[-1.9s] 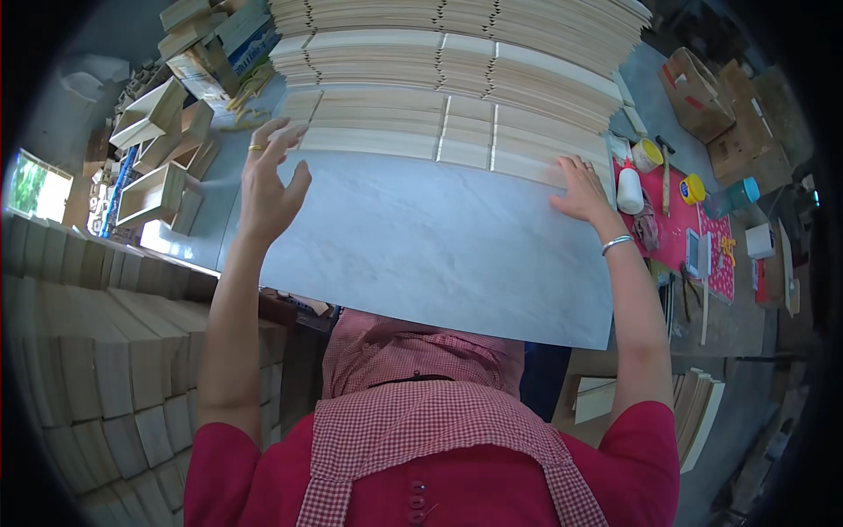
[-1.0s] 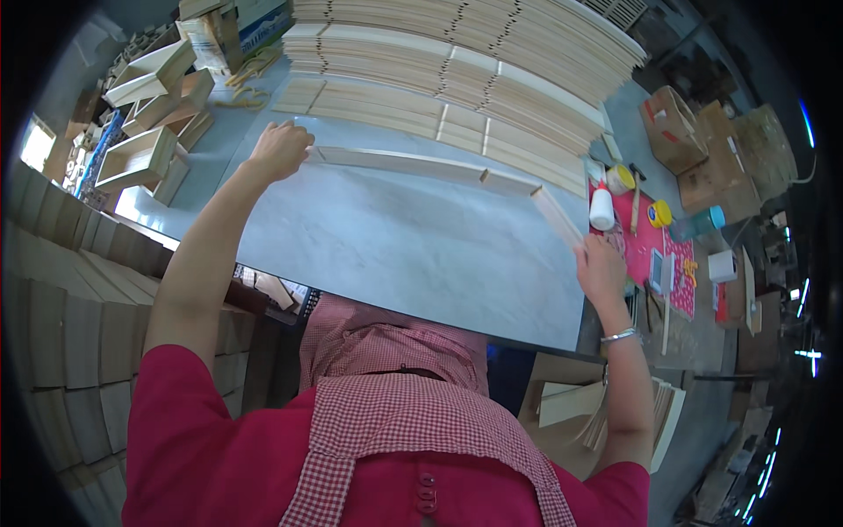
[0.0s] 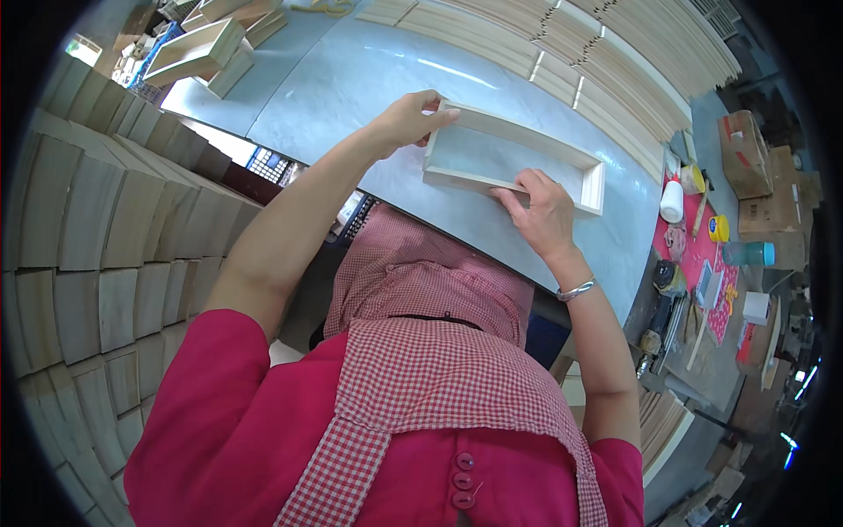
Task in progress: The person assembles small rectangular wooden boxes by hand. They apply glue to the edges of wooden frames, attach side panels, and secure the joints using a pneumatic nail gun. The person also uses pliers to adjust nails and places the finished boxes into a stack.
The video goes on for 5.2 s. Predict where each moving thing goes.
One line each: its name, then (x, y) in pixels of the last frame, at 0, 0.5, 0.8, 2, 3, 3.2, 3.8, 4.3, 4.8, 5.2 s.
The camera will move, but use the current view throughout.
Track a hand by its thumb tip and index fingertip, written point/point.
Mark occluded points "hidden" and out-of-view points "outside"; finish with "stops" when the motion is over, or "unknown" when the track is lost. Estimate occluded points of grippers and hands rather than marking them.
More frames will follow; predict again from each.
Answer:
folding wooden box frame: (514, 158) (514, 162) (511, 157) (516, 163) (535, 165) (534, 165) (532, 160) (535, 163) (536, 165) (542, 161)
yellow pneumatic nail gun: (665, 300) (665, 300) (665, 300) hidden (686, 291) (676, 298) (667, 293) stops
left hand: (460, 113)/(451, 116) (436, 174)/(455, 113) (439, 180)/(461, 121) (445, 186)/(465, 131) (454, 195)/(474, 134) (455, 195)/(477, 134) (461, 200)/(476, 133) (459, 195)/(478, 130) (442, 187)/(474, 130) (449, 184)/(484, 122)
right hand: (495, 196)/(518, 189) (495, 192)/(521, 189) (453, 182)/(485, 172) (647, 291)/(674, 292) (667, 297)/(689, 299) (663, 317)/(685, 307) (477, 197)/(502, 181) (462, 205)/(500, 182) (457, 190)/(496, 182) (462, 186)/(503, 175)

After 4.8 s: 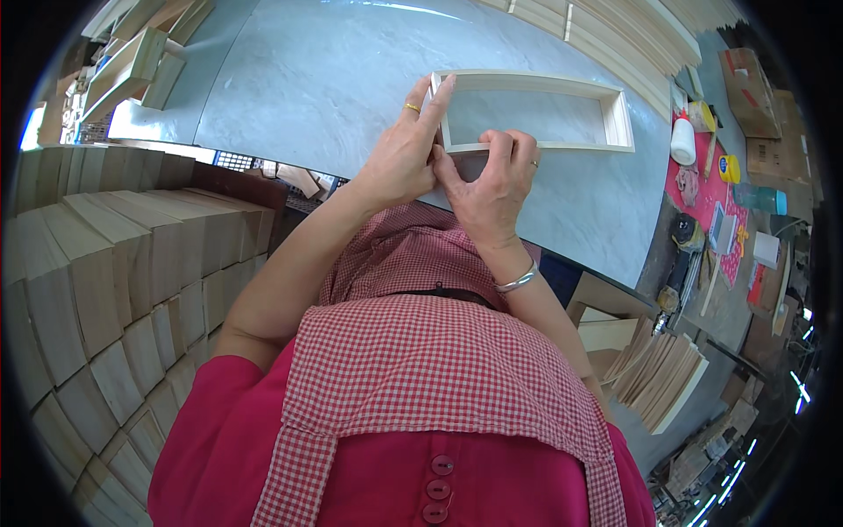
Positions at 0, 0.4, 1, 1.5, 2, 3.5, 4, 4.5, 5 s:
folding wooden box frame: (531, 113) (537, 109) (606, 58) (655, 97) (654, 99) (657, 104) (652, 96) (664, 100) (661, 102)
yellow pneumatic nail gun: (684, 256) (684, 256) (683, 238) (738, 241) hidden hidden hidden hidden hidden
left hand: (421, 149)/(450, 79) (429, 146)/(459, 69) (562, 0)/outside (647, 29)/(654, 10) (664, 57)/(672, 30) (681, 79)/(704, 73) (669, 64)/(700, 37) (688, 84)/(727, 65) (687, 86)/(722, 63)
right hand: (438, 153)/(484, 138) (444, 149)/(491, 130) (670, 250)/(697, 250) (718, 249)/(727, 244) unknown

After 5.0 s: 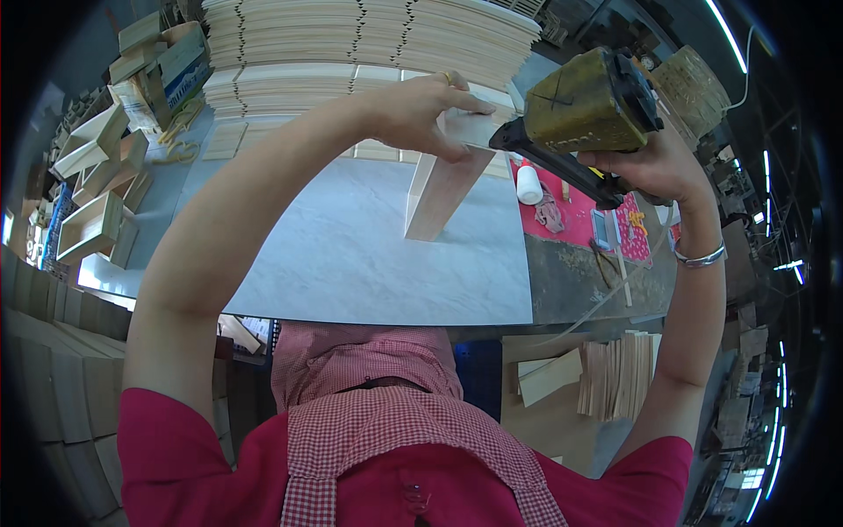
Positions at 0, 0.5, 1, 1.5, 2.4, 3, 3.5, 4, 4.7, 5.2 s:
folding wooden box frame: (445, 178) (358, 180) (357, 214) (365, 219) (379, 218) (355, 231) (352, 243) (351, 238) (355, 224) (353, 231)
yellow pneumatic nail gun: (582, 119) (580, 222) (567, 255) (575, 272) stops
pliers: (605, 265) (605, 265) (605, 265) (605, 265) (605, 265) (605, 265) (565, 291) (489, 337) (322, 313) (308, 302)
left hand: (455, 154)/(484, 112) (324, 191)/(334, 118) (313, 264)/(293, 211) (296, 265)/(301, 219) (290, 238)/(294, 220) (288, 225)/(277, 219) (275, 227)/(265, 223) (283, 223)/(276, 225) (282, 231)/(275, 223) (281, 234)/(278, 228)
right hand: (583, 160)/(589, 102) (580, 250)/(592, 227) (556, 256)/(569, 243) (311, 263)/(307, 255) (309, 241)/(310, 242) (549, 211)/(553, 219) (605, 270)/(606, 258) (512, 327)/(495, 315) (329, 342)/(330, 318) (315, 329)/(322, 326)

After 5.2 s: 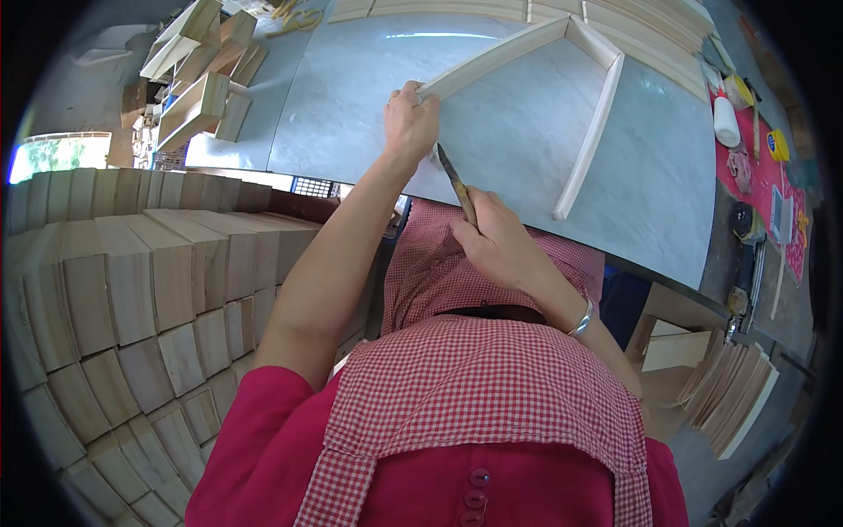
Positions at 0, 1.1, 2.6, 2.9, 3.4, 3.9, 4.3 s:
folding wooden box frame: (524, 108) (527, 108) (508, 97) (515, 91) (520, 107) (527, 102) (530, 105)
pliers: (457, 184) (454, 184) (633, 287) (776, 296) stops
left hand: (430, 98)/(427, 92) (430, 100)/(424, 94) (406, 103)/(400, 96) (406, 96)/(406, 92) (422, 87)/(425, 79) (443, 118)/(441, 88) (462, 180)/(447, 95)
right hand: (459, 219)/(469, 216) (451, 211)/(456, 214) (634, 296)/(649, 265) (764, 295)/(774, 304) (596, 204)/(580, 170) (493, 169)/(490, 156) (490, 165)/(487, 152)

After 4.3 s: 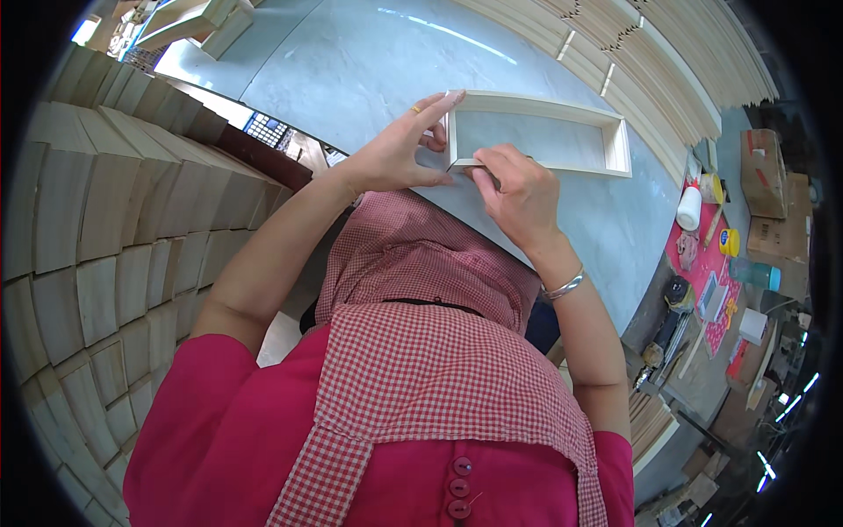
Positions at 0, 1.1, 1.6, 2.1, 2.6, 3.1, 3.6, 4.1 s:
folding wooden box frame: (537, 134) (667, 139) (671, 159) (682, 156) (683, 149) (669, 152) (655, 155) (656, 155)
yellow pneumatic nail gun: (676, 314) (676, 314) (676, 314) (676, 314) (676, 314) (705, 310) (811, 266) hidden
left hand: (442, 178)/(463, 93) (689, 126)/(696, 61) (698, 156)/(718, 121) (690, 169)/(731, 138) (690, 170)/(730, 141) unknown
right hand: (477, 173)/(480, 161) (696, 140)/(727, 135) (701, 171)/(717, 168) (699, 172)/(719, 172) (688, 284)/(712, 289) (682, 322)/(688, 328) (787, 298)/(808, 264) unknown

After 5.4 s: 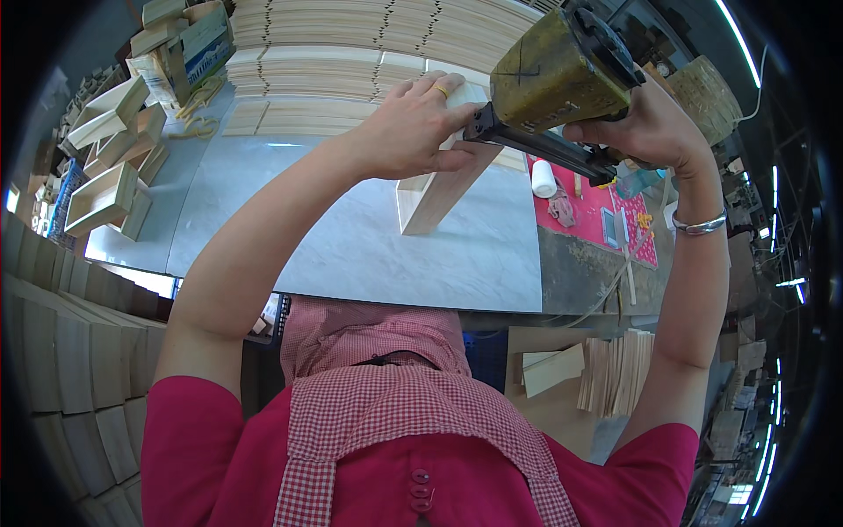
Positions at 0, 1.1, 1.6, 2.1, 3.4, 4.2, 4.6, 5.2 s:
folding wooden box frame: hidden (382, 141) (360, 230) (369, 229) stops
yellow pneumatic nail gun: (553, 90) (493, 211) (482, 256) (502, 276) (574, 259) stops
right hand: (565, 139)/(561, 91) (461, 230)/(461, 237) (463, 271)/(471, 260) (481, 288)/(484, 285) (422, 258)/(419, 244) (341, 280)/(347, 281) (341, 287)/(343, 282) (378, 312)/(388, 307)

